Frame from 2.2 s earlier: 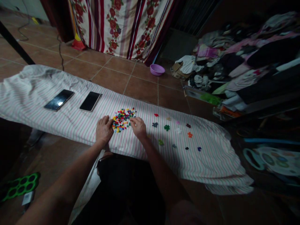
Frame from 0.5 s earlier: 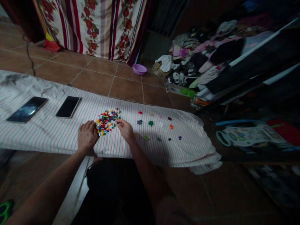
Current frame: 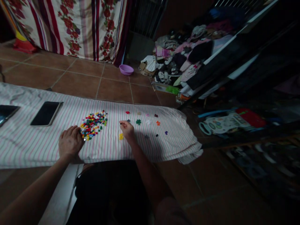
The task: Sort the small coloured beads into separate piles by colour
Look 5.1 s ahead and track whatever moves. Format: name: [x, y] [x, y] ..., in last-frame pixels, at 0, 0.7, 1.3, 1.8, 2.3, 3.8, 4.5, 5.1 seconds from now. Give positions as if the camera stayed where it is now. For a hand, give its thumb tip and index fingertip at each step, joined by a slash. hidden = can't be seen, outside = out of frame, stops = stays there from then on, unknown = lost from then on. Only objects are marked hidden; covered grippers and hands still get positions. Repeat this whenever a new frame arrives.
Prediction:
small black bead: [120, 123] [156, 132] stops
right hand: [121, 125]/[118, 122] [157, 134]/[154, 131] [158, 136]/[155, 133] [159, 138]/[156, 132] [159, 138]/[156, 132] [92, 131]/[88, 131] [91, 131]/[90, 131] [88, 131]/[88, 131]

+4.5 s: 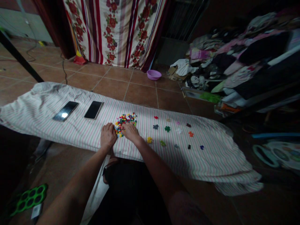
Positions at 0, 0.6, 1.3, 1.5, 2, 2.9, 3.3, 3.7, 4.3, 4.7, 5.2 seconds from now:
small black bead: hidden hidden [126, 129] [135, 129] [168, 137] [192, 149] stops
right hand: [123, 130]/[122, 130] [120, 130]/[120, 130] [128, 129]/[127, 129] [135, 131]/[134, 129] [168, 139]/[164, 136] [194, 152]/[190, 147] [195, 153]/[193, 148] [181, 142]/[177, 138] [131, 129]/[125, 129] [125, 126]/[121, 126] [123, 125]/[122, 124]

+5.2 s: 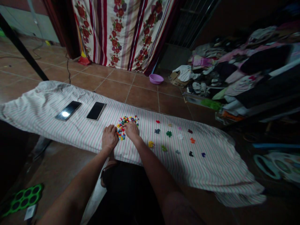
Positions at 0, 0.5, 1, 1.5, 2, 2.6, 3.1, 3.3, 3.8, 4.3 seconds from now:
small black bead: hidden [123, 126] [131, 130] [154, 135] [188, 151] [192, 154] [193, 155] [193, 155] hidden hidden
right hand: [125, 127]/[123, 126] [124, 127]/[123, 126] [131, 132]/[130, 128] [154, 137]/[152, 135] [191, 155]/[186, 149] [194, 159]/[189, 152] [190, 157]/[188, 152] [190, 157]/[188, 152] [181, 146]/[177, 143] [136, 132]/[132, 131]

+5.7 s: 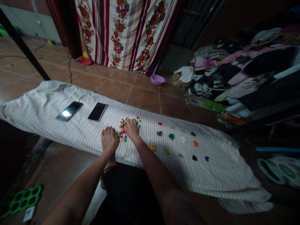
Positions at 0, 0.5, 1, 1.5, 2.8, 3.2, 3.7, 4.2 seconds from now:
small black bead: hidden hidden [125, 126] [128, 128] [194, 157] [194, 157] hidden hidden
right hand: [124, 126]/[123, 125] [125, 127]/[123, 126] [127, 127]/[123, 126] [128, 129]/[127, 128] [198, 160]/[192, 155] [198, 160]/[193, 155] [166, 141]/[160, 137] [134, 127]/[131, 126]

